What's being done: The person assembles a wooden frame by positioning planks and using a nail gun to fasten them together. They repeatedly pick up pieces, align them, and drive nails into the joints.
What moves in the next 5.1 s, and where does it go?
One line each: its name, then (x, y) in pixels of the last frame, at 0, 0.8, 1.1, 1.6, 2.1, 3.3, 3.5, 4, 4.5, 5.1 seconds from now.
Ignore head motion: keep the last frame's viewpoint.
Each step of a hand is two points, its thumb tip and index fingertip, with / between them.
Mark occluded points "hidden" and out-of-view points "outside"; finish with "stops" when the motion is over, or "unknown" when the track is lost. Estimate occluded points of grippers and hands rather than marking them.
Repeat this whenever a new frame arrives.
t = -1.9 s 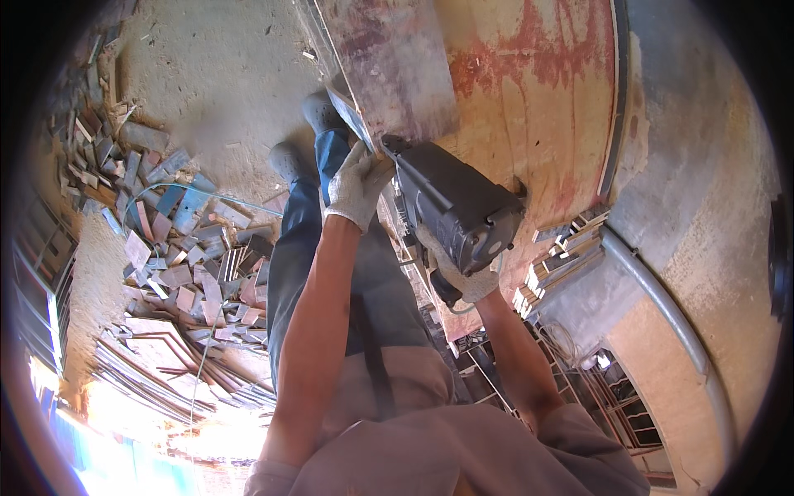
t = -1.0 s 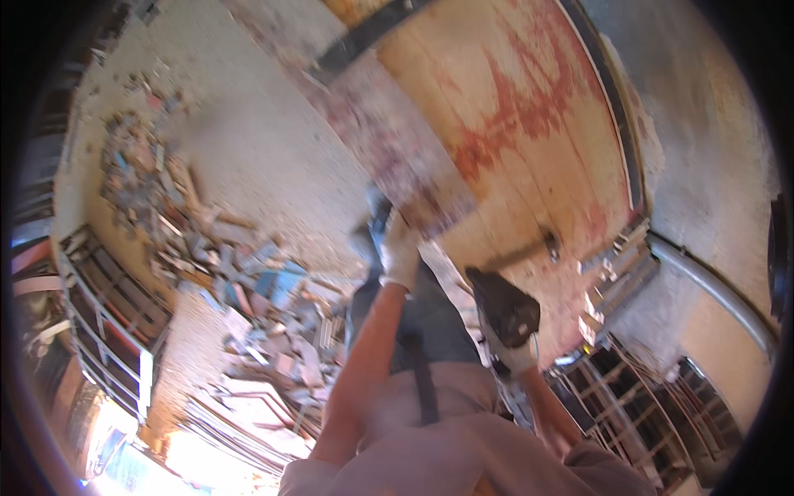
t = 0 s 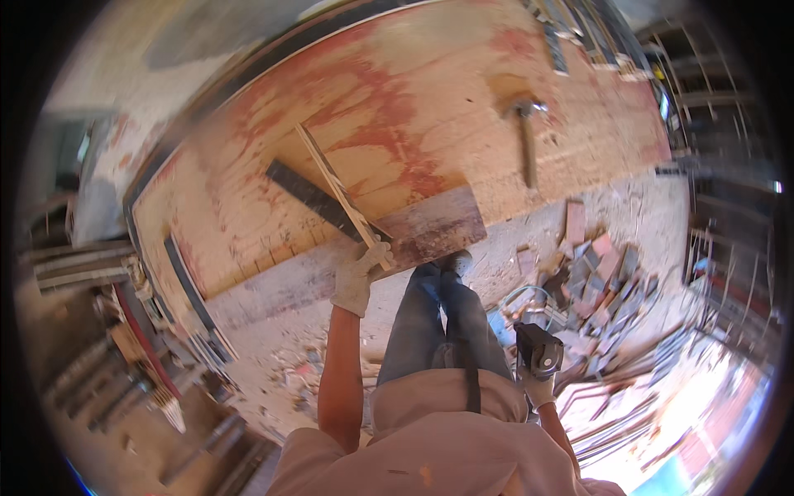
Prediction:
black nail gun: (538, 350) (471, 395) (449, 382) (447, 374) (454, 349) (459, 300) (462, 290) (457, 293) (450, 294) (455, 304)
black strip with white patches: (345, 195) (433, 165) (444, 161) (431, 165) (433, 169) (432, 172) (433, 170) (434, 170) (434, 172) (441, 174)
left hand: (376, 245)/(380, 239) (455, 219)/(448, 218) (446, 220)/(433, 203) (433, 204)/(458, 197) (436, 217)/(473, 208) (438, 214)/(469, 208) (438, 213)/(469, 208) (441, 213)/(471, 208) (442, 215)/(471, 209) (435, 215)/(454, 183)
right hand: (516, 370)/(525, 355) (450, 395)/(456, 393) (428, 381)/(438, 379) (426, 377)/(440, 373) (435, 356)/(450, 351) (449, 313)/(471, 295) (451, 303)/(472, 285) (445, 303)/(466, 285) (441, 303)/(458, 287) (445, 313)/(454, 301)

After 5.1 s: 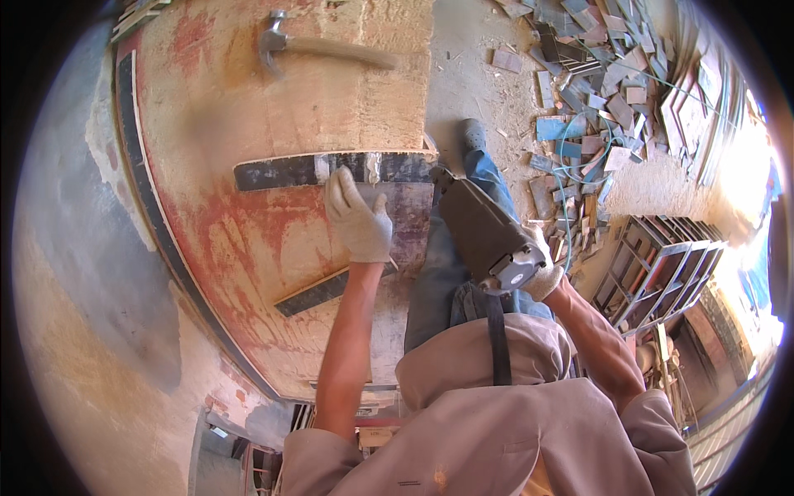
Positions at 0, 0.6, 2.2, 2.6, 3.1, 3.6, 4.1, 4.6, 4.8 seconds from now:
black nail gun: (488, 236) (465, 201) (484, 192) (489, 190) (514, 180) (585, 166) (568, 161) (497, 272) (468, 318)
long mottled plywood board: (395, 279) (400, 276) (401, 271) (402, 266) (408, 265) (388, 287) stops
black strip with white patches: (337, 167) (327, 165) (325, 164) (329, 162) (328, 169) (325, 184) stops
narrow black plywood strip: (329, 289) (329, 289) (329, 289) (329, 289) (329, 289) (326, 267) (360, 377) (358, 389) (402, 395)
wide black plywood plank: (348, 389) (348, 389) (348, 389) (348, 389) (348, 389) (348, 389) (348, 389) (348, 389) (370, 398)
left hand: (382, 195)/(349, 166) (368, 195)/(363, 199) (338, 175)/(364, 191) (347, 172)/(356, 181) (348, 175)/(352, 181) (374, 241)/(367, 269) (391, 362)/(388, 347) (386, 365)/(378, 358) (399, 362)/(390, 374)
right hand: (487, 259)/(486, 230) (462, 238)/(461, 223) (496, 238)/(482, 216) (508, 234)/(492, 219) (529, 232)/(512, 211) (584, 207)/(584, 200) (582, 193)/(568, 168) (518, 285)/(510, 272) (493, 327)/(486, 320)

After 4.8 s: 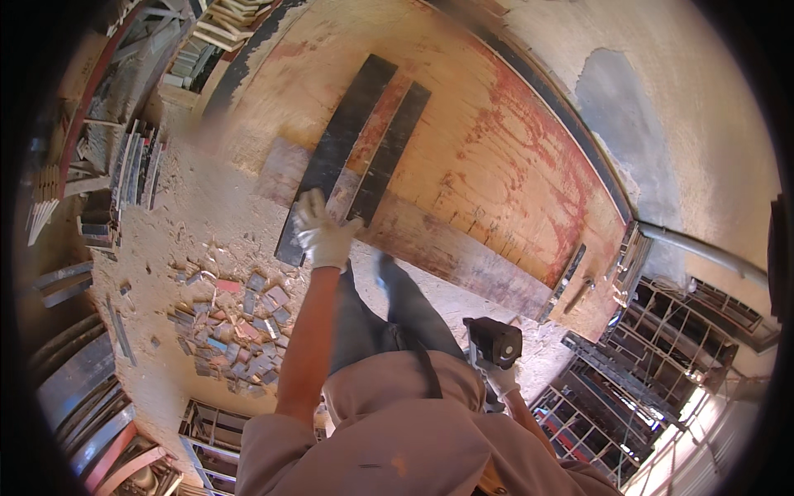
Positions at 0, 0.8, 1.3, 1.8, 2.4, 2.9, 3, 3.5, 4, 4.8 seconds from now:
black nail gun: (494, 342) (354, 133) (360, 140) (316, 177) (307, 186) (311, 188) (310, 187) (307, 188) (319, 185) (325, 194)
wide black plywood plank: (333, 155) (207, 254) (275, 216) (277, 204) stops
left hand: (355, 226)/(317, 193) (254, 262)/(256, 253) (285, 221)/(284, 210) (292, 209)/(292, 196) (295, 207)/(295, 196) stops
right hand: (480, 361)/(484, 355) (343, 152)/(343, 154) (367, 175)/(363, 167) (314, 163)/(310, 162) (308, 174)/(295, 171) (319, 186)/(297, 169) (318, 186)/(297, 168) (311, 182)/(294, 171) (327, 184)/(307, 172) (322, 188)/(317, 178)

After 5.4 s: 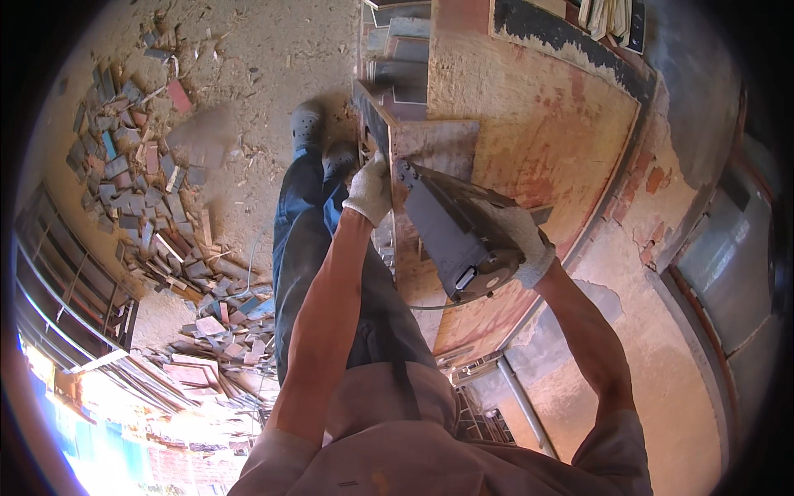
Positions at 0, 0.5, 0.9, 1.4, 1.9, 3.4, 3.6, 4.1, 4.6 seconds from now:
black nail gun: (459, 231) (481, 220) (464, 210) (462, 219) (459, 233) (470, 239) (475, 243) stops
narrow black plywood strip: (536, 217) (536, 217) (536, 217) (536, 217) (536, 217) (497, 155) (480, 131) stops
left hand: (384, 153)/(394, 147) (377, 154)/(392, 149) (378, 158)/(389, 151) (378, 155)/(393, 150) (377, 162)/(390, 156) (378, 163)/(373, 150) (372, 149)/(369, 129) (392, 162)/(375, 139) (389, 158)/(377, 141)
right hand: (470, 252)/(464, 204) (457, 262)/(455, 236) (428, 249)/(433, 226) (427, 257)/(435, 237) (432, 279)/(428, 257) (457, 264)/(485, 243) (476, 246)/(503, 219) (451, 158)/(454, 111) (452, 160)/(457, 116)

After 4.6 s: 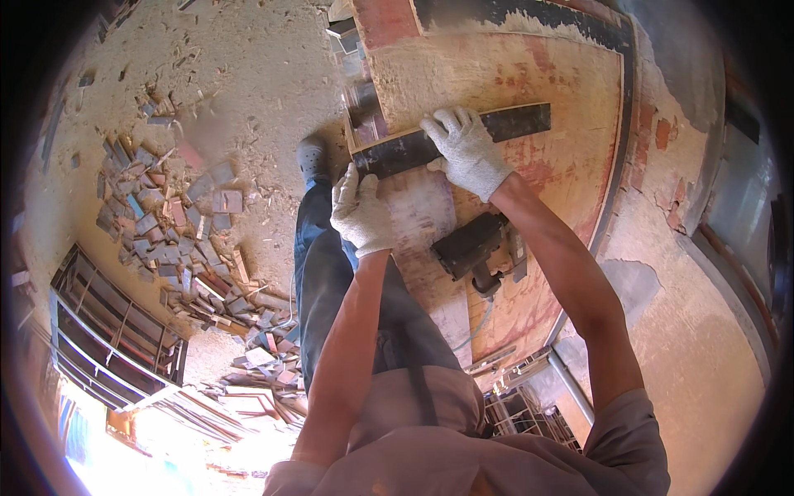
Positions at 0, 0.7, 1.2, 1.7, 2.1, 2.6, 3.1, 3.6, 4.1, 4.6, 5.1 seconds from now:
black nail gun: (474, 247) (474, 247) (475, 242) (505, 250) (447, 221) (446, 216) (454, 220) (495, 222) (504, 198) (509, 213) (488, 192)
right hand: (435, 165)/(425, 122) (432, 161)/(424, 125) (480, 240)/(516, 208) (473, 277)/(482, 262) (441, 278)/(432, 253) (443, 269)/(430, 249) (442, 263)/(434, 242) (460, 258)/(460, 249) (466, 222)/(472, 230) (474, 241)/(477, 235) (457, 227)/(456, 219)

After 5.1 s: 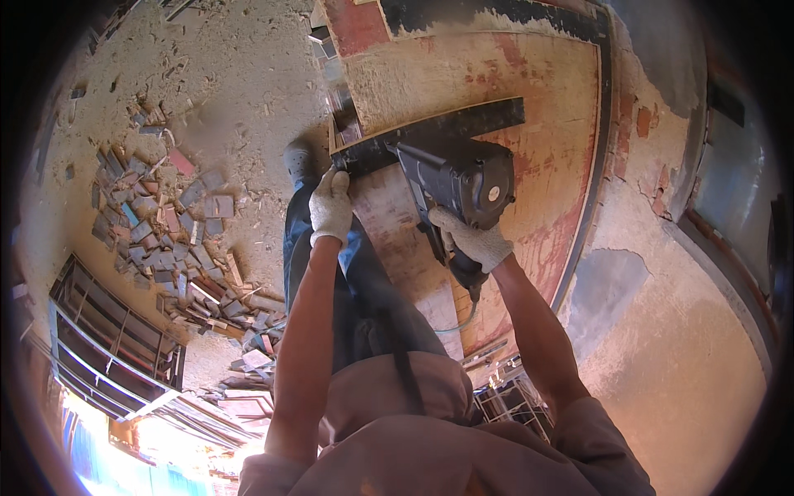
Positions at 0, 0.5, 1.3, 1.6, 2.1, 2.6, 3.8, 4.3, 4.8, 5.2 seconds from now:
black nail gun: (459, 184) (457, 203) (439, 213) (423, 212) (455, 348) (450, 381) (490, 389) stops
long mottled plywood board: (412, 260) (412, 260) (412, 260) (412, 260) (453, 289) (436, 324) (584, 306) (618, 289) (620, 253) (628, 249)
black strip with white patches: hidden hidden hidden hidden (507, 360) (457, 337) hidden (582, 371) (581, 343) (576, 346)
narrow black plywood strip: (428, 131) (428, 131) (428, 131) (428, 131) (412, 106) (482, 197) hidden (666, 244) (650, 128) (639, 106)
wide black plywood plank: hidden hidden hidden hidden hidden hidden (601, 268) (703, 244) (730, 89) (704, 97)
wide black plywood plank: hidden hidden hidden hidden hidden hidden (504, 382) (544, 391) (571, 373) hidden
left hand: (341, 173)/(340, 167) (342, 175)/(342, 170) (345, 177)/(344, 171) (344, 174)/(348, 171) (306, 155)/(309, 153) (383, 260)/(373, 253) (594, 278)/(593, 273) (634, 267)/(628, 253) (316, 262)/(301, 256) (273, 288)/(276, 293)
right hand: (433, 219)/(433, 213) (434, 237)/(438, 226) (432, 250)/(427, 236) (419, 261)/(419, 237) (420, 357)/(434, 339) (425, 372)/(439, 378) (526, 361)/(523, 355) (539, 397)/(542, 385) (564, 375)/(565, 370) (490, 316)/(489, 316)

